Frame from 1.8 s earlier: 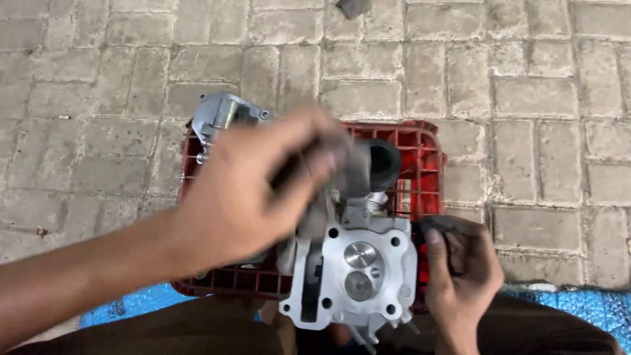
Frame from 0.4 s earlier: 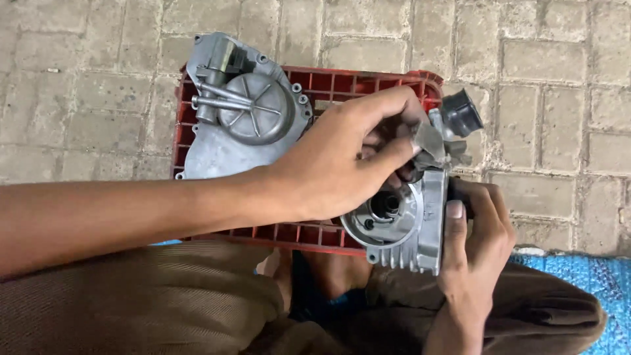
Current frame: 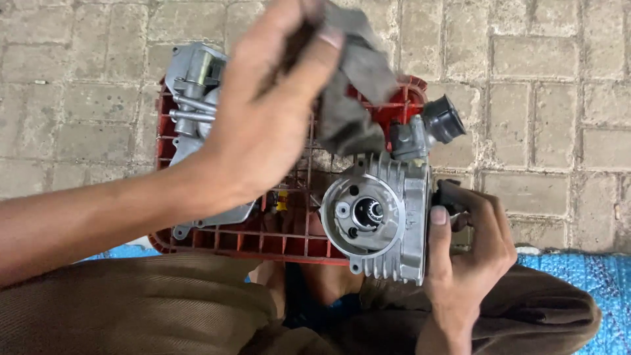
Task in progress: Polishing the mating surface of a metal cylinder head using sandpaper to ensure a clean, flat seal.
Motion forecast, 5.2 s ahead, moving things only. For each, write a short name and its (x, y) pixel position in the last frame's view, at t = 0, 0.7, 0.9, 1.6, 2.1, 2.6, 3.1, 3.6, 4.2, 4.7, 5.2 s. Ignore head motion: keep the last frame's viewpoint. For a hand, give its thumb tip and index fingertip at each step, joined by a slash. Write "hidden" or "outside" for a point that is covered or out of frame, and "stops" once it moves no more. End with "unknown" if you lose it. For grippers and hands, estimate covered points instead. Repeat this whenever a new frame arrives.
silver finned cylinder head: (385, 212) (392, 211) (389, 209) (376, 214) (363, 205) stops
grey-green rag: (350, 84) (331, 156) (327, 165) (322, 166) (302, 165) (319, 69) (498, 207) (484, 190) (506, 283) (264, 139) (296, 152)
small black sandpaper piece: (446, 197) (452, 178) (447, 176) (429, 194) (414, 184) (427, 181) hidden hidden hidden (473, 265) (432, 193)
left hand: (336, 44)/(357, 29) (313, 179)/(319, 162) (325, 198)/(341, 193) (331, 204)/(321, 192) (325, 187)/(300, 186) (343, 168)/(343, 143) (469, 264)/(478, 248) (351, 132)/(348, 128) (322, 262)/(349, 180) (264, 160)/(257, 135) (300, 170)/(305, 153)
right hand: (437, 206)/(446, 190) (438, 209)/(456, 169) (438, 210)/(454, 162) (425, 238)/(425, 172) (408, 224)/(418, 174) (444, 206)/(440, 176) (496, 267)/(529, 248) (487, 221)/(507, 209) (469, 287)/(496, 257) (452, 271)/(468, 253) (437, 195)/(455, 184)

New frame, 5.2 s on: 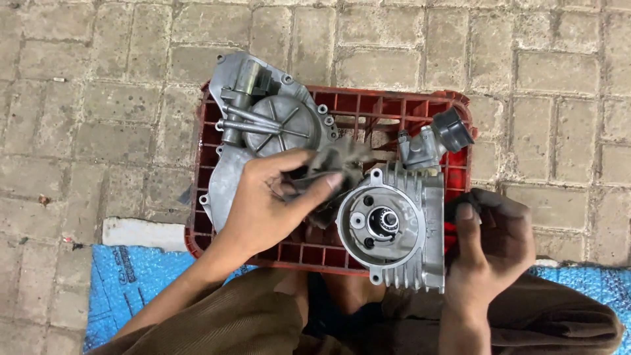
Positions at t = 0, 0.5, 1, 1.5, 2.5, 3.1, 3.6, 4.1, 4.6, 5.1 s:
silver finned cylinder head: (396, 223) (396, 223) (396, 223) (404, 231) (403, 236) (405, 234) (404, 233) (403, 217) (400, 238) (400, 239)
grey-green rag: (333, 168) (338, 189) (330, 160) (374, 176) (341, 209) (338, 212) (347, 198) (382, 177) (374, 179) (374, 178)
small black sandpaper piece: (457, 208) (451, 211) (457, 208) (429, 163) hidden hidden (405, 160) (343, 217) (343, 192) (344, 188)
left hand: (338, 186)/(341, 168) (346, 210)/(346, 180) (333, 153)/(331, 149) (358, 230)/(382, 173) (356, 229)/(385, 174) (358, 223)/(380, 173) (359, 226)/(380, 175) (357, 226)/(371, 203) (355, 204)/(369, 179) (349, 202)/(365, 177)
right hand: (463, 210)/(482, 200) (458, 210)/(475, 199) (465, 209)/(482, 190) (449, 162)/(452, 158) (439, 196)/(474, 210) (463, 171)/(408, 197) (429, 167)/(413, 158) (366, 240)/(354, 215) (418, 231)/(432, 201) (457, 293)/(455, 248)

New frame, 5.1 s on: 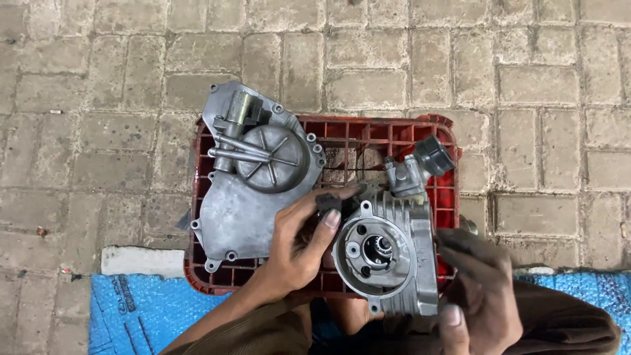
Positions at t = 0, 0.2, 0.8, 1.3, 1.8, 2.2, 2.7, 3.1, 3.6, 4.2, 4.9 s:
silver finned cylinder head: (390, 250) (388, 252) (391, 249) (383, 251) (388, 253) (387, 252) (382, 250) (374, 248) (375, 247) (373, 247) (379, 249)
grey-green rag: (361, 193) (358, 194) (323, 231) (327, 197) (339, 230) (335, 234) (331, 239) (318, 214) (313, 232) (310, 240) (322, 243)
small black sandpaper piece: (333, 204) (334, 205) (349, 216) (368, 194) (381, 201) (386, 208) (388, 224) (375, 184) (376, 203) (376, 217) (382, 214)
left hand: (339, 218)/(353, 193) (337, 215)/(354, 193) (357, 227)/(364, 201) (359, 203)/(375, 184) (375, 228)/(381, 221) (370, 224)/(386, 228) (381, 231)/(387, 217) (355, 198)/(359, 182) (366, 224)/(363, 213) (359, 226)/(358, 219) (369, 237)/(377, 217)
right hand: (447, 300)/(443, 256) (432, 304)/(437, 250) (449, 255)/(450, 242) (441, 310)/(438, 231) (450, 308)/(427, 225) (444, 304)/(423, 224) (439, 296)/(422, 224) (431, 294)/(417, 224) (429, 287)/(415, 225) (426, 286)/(416, 222) (432, 282)/(418, 222)

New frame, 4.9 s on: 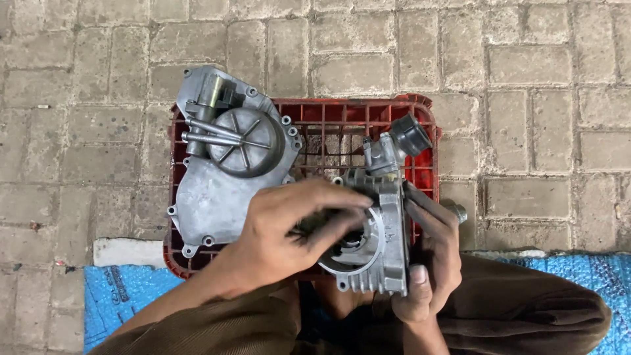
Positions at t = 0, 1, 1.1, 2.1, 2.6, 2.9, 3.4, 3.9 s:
silver finned cylinder head: (369, 234) (358, 230) (356, 228) stops
grey-green rag: (308, 227) (274, 187) (271, 183) (238, 157) stops
small black sandpaper piece: (369, 197) (312, 149) (305, 160) (314, 194) (296, 216) (301, 212) (307, 200) (308, 195)
left hand: (357, 221)/(362, 200) (302, 166)/(281, 147) (296, 164)/(278, 146) (312, 208)/(308, 183) (300, 233)/(300, 217) (314, 222)/(298, 212) (316, 208)/(284, 190) (313, 214)/(304, 199)
right hand: (419, 265)/(408, 206) (412, 262)/(403, 206) (410, 261)/(403, 206) (413, 258)/(406, 206) (413, 258)/(408, 208) (410, 261)/(406, 206) (366, 303)/(408, 181) (362, 294)/(398, 185)

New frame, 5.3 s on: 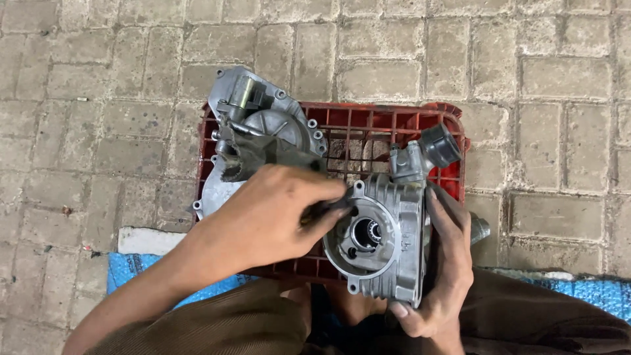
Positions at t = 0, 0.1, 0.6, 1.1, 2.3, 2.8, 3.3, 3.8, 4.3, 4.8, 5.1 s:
silver finned cylinder head: (380, 235) (379, 237) (379, 236) (377, 241) (392, 245) (384, 245) (380, 244) stops
small black sandpaper piece: (342, 202) (325, 221) (357, 197) (321, 225) (389, 272) (374, 275) (373, 280) (368, 274) (358, 271) (350, 268) (366, 270)
left hand: (332, 212)/(328, 214) (326, 232)/(312, 241) (344, 210)/(346, 203) (319, 241)/(308, 250) (386, 288)/(385, 292) (368, 280)/(356, 281) (348, 311)/(373, 286) (347, 293)/(363, 286) (309, 262)/(301, 250) (323, 279)/(331, 279) (351, 289)/(364, 284)
right hand: (388, 302)/(426, 196) (383, 303)/(424, 199) (381, 303)/(420, 196) (382, 311)/(420, 203) (386, 319)/(422, 205) (382, 316)/(420, 208) (384, 313)/(420, 203) stops

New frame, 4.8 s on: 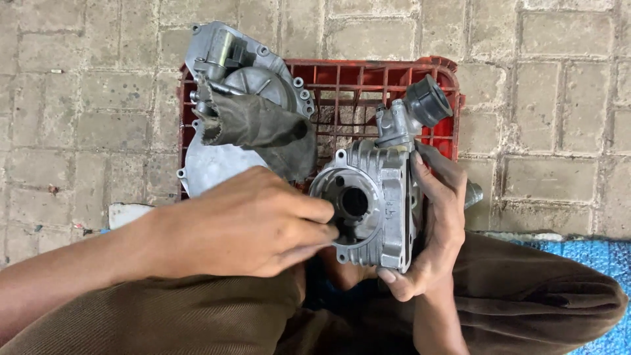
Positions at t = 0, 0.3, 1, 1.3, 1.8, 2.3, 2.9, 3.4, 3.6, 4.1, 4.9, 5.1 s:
silver finned cylinder head: (368, 203) (367, 204) (371, 198) (373, 198) (376, 198) (378, 197) (377, 195) (375, 195) (374, 196) (372, 198) (365, 193) (365, 193)
small black sandpaper piece: (341, 231) (357, 230) hidden hidden hidden (369, 179) (364, 172) (380, 205) (351, 181) (363, 199) (329, 169) (337, 187)
left hand: (314, 242)/(323, 243) (342, 250)/(355, 244) (285, 176)/(277, 172) (302, 194)/(289, 196) (295, 172)/(314, 164) (339, 209)/(343, 186) (335, 204)/(334, 183) (339, 191)/(343, 193) (312, 209)/(323, 211) (327, 203)/(346, 206) (310, 208)/(280, 217) (296, 198)/(326, 202)
right hand: (375, 275)/(411, 160) (376, 275)/(412, 160) (377, 265)/(414, 159) (380, 265)/(417, 157) (380, 264)/(415, 157) (383, 264)/(415, 156) (379, 260)/(413, 154) (377, 266)/(412, 155) stops

